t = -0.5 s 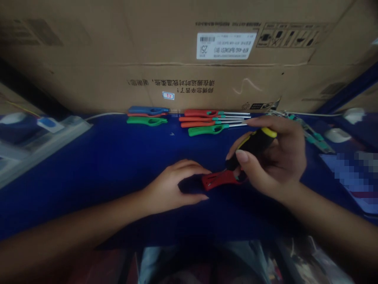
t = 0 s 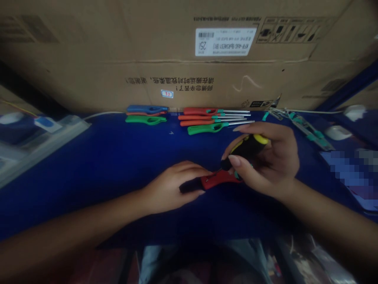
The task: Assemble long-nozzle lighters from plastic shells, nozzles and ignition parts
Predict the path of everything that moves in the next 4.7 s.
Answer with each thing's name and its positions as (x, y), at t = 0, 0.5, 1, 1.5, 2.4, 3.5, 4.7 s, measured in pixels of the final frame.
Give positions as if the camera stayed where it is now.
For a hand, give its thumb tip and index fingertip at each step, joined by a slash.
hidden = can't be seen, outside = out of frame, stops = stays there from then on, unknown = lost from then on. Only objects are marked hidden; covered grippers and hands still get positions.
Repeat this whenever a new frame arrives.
black and yellow screwdriver: (242, 151) (241, 156) (235, 155) (225, 144) (227, 145) (235, 147) (242, 151)
red long-nozzle lighter: (222, 177) (221, 178) (220, 178) (227, 173) (225, 172) (228, 171) (226, 174)
left hand: (204, 191)/(215, 175) (204, 192)/(214, 176) (207, 192)/(215, 175) (217, 187)/(223, 171) stops
right hand: (228, 160)/(238, 132) (225, 166)/(237, 136) (218, 172)/(227, 135) (222, 155)/(211, 126) (231, 156)/(217, 128) (232, 151)/(222, 132) (225, 159)/(220, 133)

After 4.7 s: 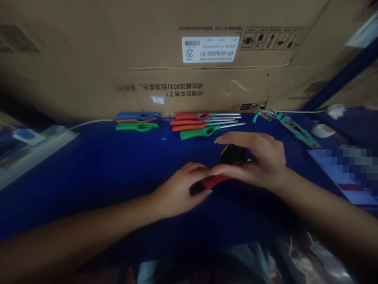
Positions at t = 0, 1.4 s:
black and yellow screwdriver: (231, 156) (234, 164)
right hand: (215, 165)/(209, 139) (217, 172)/(213, 150)

